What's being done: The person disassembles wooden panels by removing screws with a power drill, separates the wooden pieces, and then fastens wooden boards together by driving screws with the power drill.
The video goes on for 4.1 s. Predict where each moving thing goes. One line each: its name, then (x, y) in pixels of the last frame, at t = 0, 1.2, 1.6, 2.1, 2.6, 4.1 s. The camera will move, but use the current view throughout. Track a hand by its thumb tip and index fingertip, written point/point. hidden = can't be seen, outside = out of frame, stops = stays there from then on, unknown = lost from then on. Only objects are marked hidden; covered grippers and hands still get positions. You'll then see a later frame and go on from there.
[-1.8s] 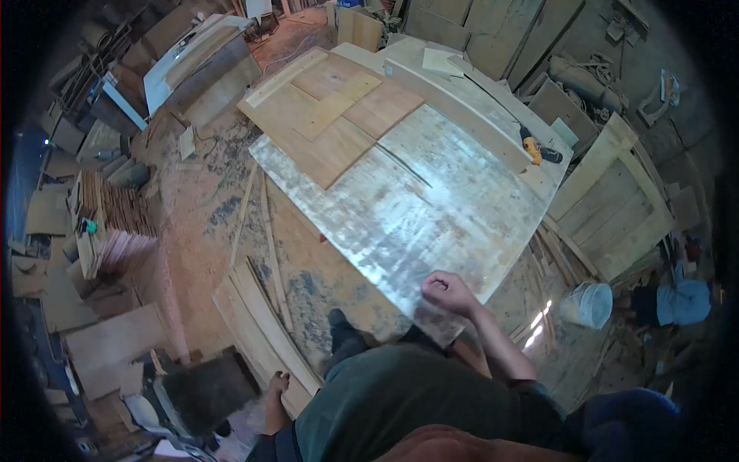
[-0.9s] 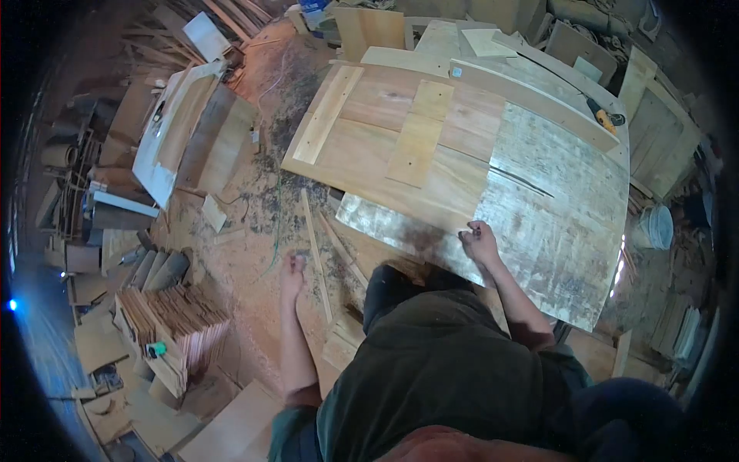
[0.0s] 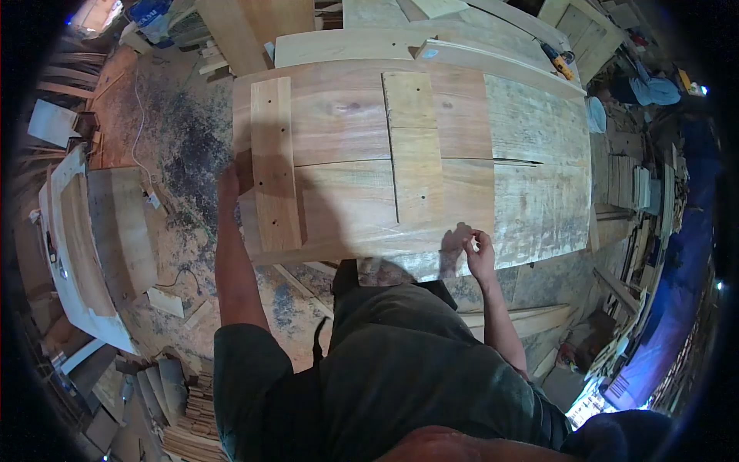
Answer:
wooden panel with two battens: (364, 159) (375, 160) (355, 189) (355, 226) (399, 249) (540, 261)
left hand: (231, 163)/(235, 170) (231, 149)/(239, 163) (215, 182)/(215, 203) (218, 204)/(220, 220) (258, 222)/(253, 232) (468, 292)/(453, 302)
right hand: (465, 239)/(472, 231) (472, 202)/(490, 198) (453, 236)/(471, 230) (448, 275)/(468, 271) (473, 300)/(485, 295) (586, 257)/(589, 255)

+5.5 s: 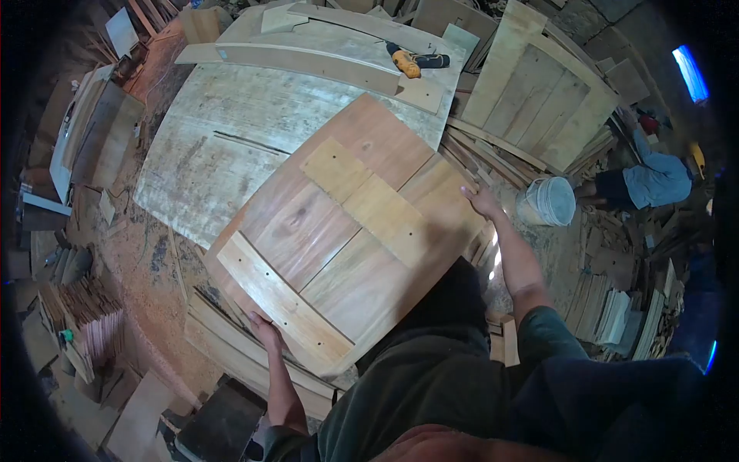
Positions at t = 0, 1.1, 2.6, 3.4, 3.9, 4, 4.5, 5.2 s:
yellow and black cordless drill: (410, 62) (418, 60) (443, 225) (432, 237) (427, 239) (428, 238) (423, 241) (416, 244)
left hand: (250, 313)/(259, 308) (447, 342)/(430, 352) (406, 240)/(376, 215) unknown
right hand: (461, 187)/(476, 178) (422, 63)/(418, 53) (453, 232)/(445, 225) (452, 239)/(445, 231) (451, 238)/(447, 231) (450, 238)/(445, 231) (446, 238)/(442, 230) (436, 237)/(431, 224)

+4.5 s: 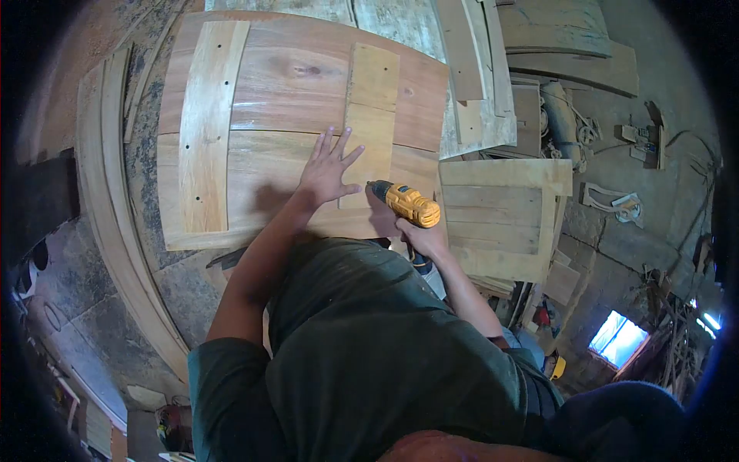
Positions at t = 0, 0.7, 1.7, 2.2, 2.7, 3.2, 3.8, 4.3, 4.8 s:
yellow and black cordless drill: (412, 210) (412, 203) (411, 202) (421, 205) (465, 131) (442, 77) (439, 69) (433, 65) (440, 58)
right hand: (399, 225)/(399, 216) (393, 215)/(396, 203) (391, 211)/(394, 217) (398, 216)/(400, 216) (441, 138)/(441, 139) (424, 84)/(425, 85) (422, 76)/(423, 81) (415, 78)/(415, 80) (418, 69)/(420, 74)

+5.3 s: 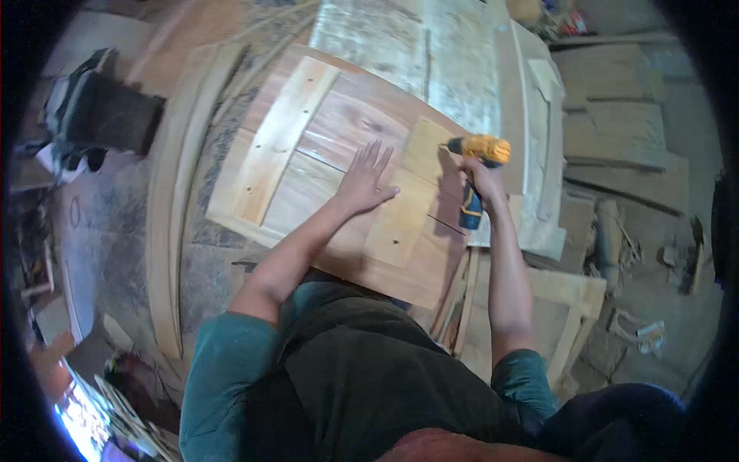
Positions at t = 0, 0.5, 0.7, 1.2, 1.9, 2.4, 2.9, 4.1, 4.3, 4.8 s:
yellow and black cordless drill: (482, 155) (349, 196) (278, 214) (252, 212) (230, 220) (246, 196) (243, 203) (262, 139) (259, 138) (271, 131)
left hand: (396, 191)/(390, 147) (227, 176)/(207, 163) (230, 183)/(228, 169) (231, 186)/(231, 171) (232, 185)/(235, 172) (232, 184)/(236, 172) (233, 186)/(235, 173) (249, 163)/(244, 149) (244, 162)/(241, 148) (245, 158)/(241, 145)
right hand: (464, 159)/(463, 164) (329, 214)/(331, 209) (269, 230)/(270, 207) (247, 228)/(244, 196) (232, 226)/(236, 190) (235, 215)/(240, 182) (236, 220)/(241, 184) (248, 158)/(256, 156) (244, 157)/(253, 156) (255, 153)/(262, 146)

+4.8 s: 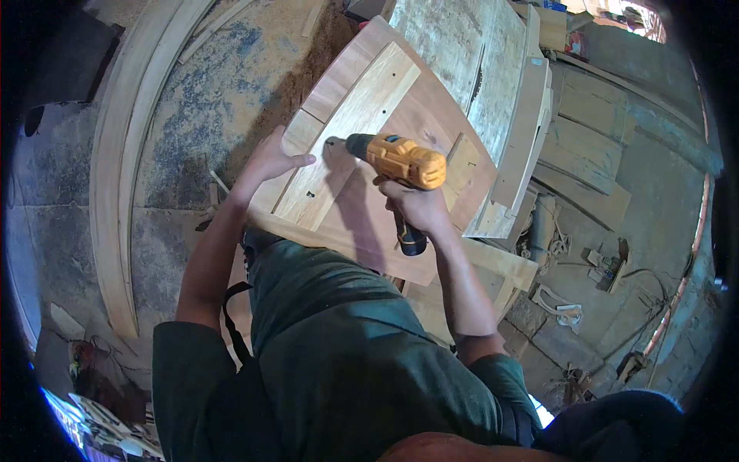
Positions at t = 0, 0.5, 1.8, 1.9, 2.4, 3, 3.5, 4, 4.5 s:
yellow and black cordless drill: (405, 166) (440, 145) (435, 129) (440, 129) (456, 121) (447, 91) (450, 85) (455, 81) (490, 239)
left hand: (312, 157)/(288, 128) (372, 94)/(360, 61) stops
right hand: (382, 187)/(382, 175) (417, 150)/(420, 148) (415, 140)/(417, 137) (420, 140)/(421, 139) (436, 134)/(436, 133) (428, 100)/(427, 104) (430, 91)/(431, 93) (435, 92)/(435, 90) (476, 240)/(476, 239)

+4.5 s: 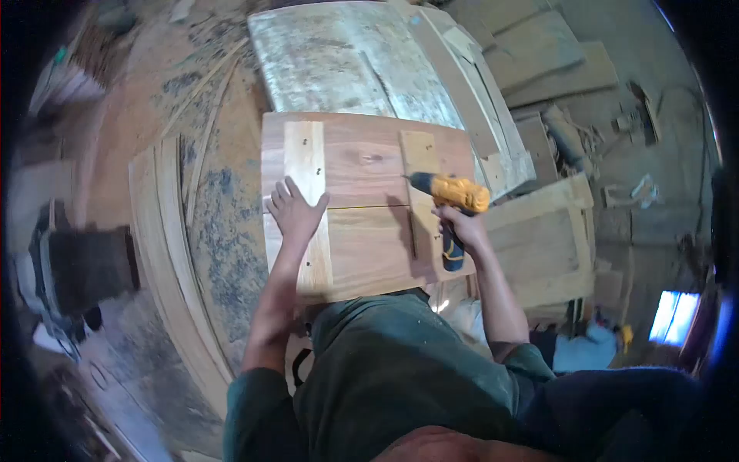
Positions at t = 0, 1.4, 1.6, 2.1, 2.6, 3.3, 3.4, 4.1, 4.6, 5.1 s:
yellow and black cordless drill: (456, 199) (495, 177) (504, 178) stops
left hand: (325, 198)/(285, 178) (346, 196)/(318, 175) (342, 195)/(311, 171) (244, 220)/(232, 215) (264, 206)/(264, 208) (261, 211)/(263, 210) (260, 211)/(263, 210) (253, 215)/(256, 215) (263, 206)/(262, 220) (262, 208)/(270, 209)
right hand: (439, 210)/(442, 209) (507, 186)/(511, 166) (513, 191)/(521, 180) (478, 229)/(482, 224) (472, 208)/(477, 207) stops

